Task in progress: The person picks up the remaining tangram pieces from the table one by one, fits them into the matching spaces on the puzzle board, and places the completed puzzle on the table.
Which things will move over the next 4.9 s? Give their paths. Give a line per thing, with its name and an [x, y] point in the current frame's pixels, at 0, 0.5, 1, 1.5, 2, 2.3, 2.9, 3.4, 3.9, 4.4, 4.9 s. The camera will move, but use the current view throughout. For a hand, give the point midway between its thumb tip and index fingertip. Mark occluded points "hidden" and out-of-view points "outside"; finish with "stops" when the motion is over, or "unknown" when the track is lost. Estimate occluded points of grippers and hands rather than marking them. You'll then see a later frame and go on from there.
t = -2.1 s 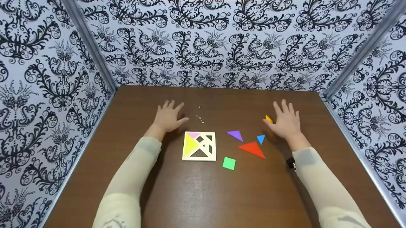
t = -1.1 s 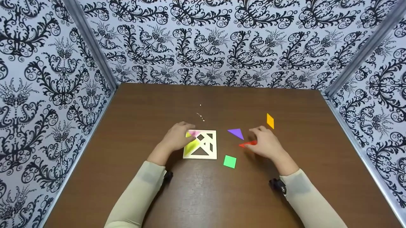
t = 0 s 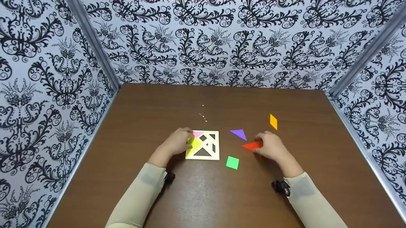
large red triangle piece: [255, 147] [255, 147] [255, 147] [255, 147] [255, 147] [255, 147] [256, 147] [255, 145] [253, 144] [248, 145] [242, 143]

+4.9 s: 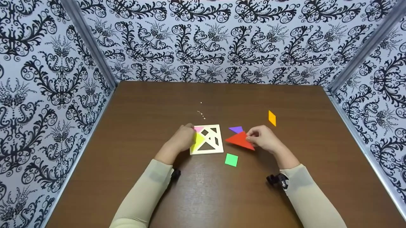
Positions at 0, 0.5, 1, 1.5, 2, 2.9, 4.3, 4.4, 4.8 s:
large red triangle piece: [241, 141] [232, 140] [224, 141] [216, 144] [212, 145] [209, 147] stops
right hand: [247, 141] [238, 140] [229, 141] [221, 143] [218, 144] [215, 145] stops

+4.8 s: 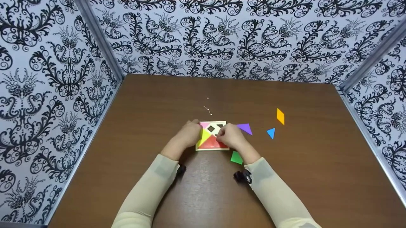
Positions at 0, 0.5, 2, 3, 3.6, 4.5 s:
left hand: [200, 136] [199, 136] [207, 152] [208, 149] stops
right hand: [219, 142] [220, 141] [221, 140] [221, 140] [234, 132] [257, 123]

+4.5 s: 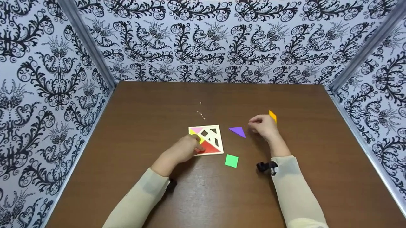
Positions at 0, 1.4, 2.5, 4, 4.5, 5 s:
right hand: [250, 125] [275, 116] [275, 119] [278, 119] stops

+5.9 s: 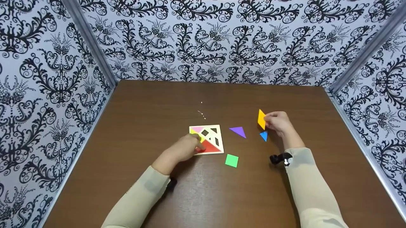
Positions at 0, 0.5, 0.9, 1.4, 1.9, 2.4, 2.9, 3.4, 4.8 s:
orange parallelogram piece: [261, 120] [250, 122] [241, 123] [233, 129] [226, 133] [221, 137] [218, 138] [217, 139] [217, 142]
right hand: [265, 119] [254, 122] [244, 124] [236, 129] [228, 133] [223, 136] [221, 138] [220, 139] [220, 142]

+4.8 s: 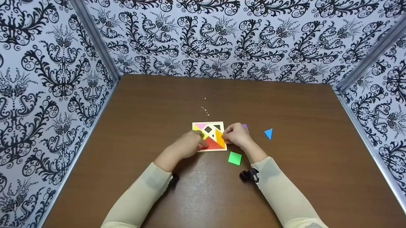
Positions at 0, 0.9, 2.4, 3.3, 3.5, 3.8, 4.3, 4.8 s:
right hand: [223, 139] [225, 140] [226, 143] [231, 151] [231, 154] [232, 156] [233, 161] [234, 160]

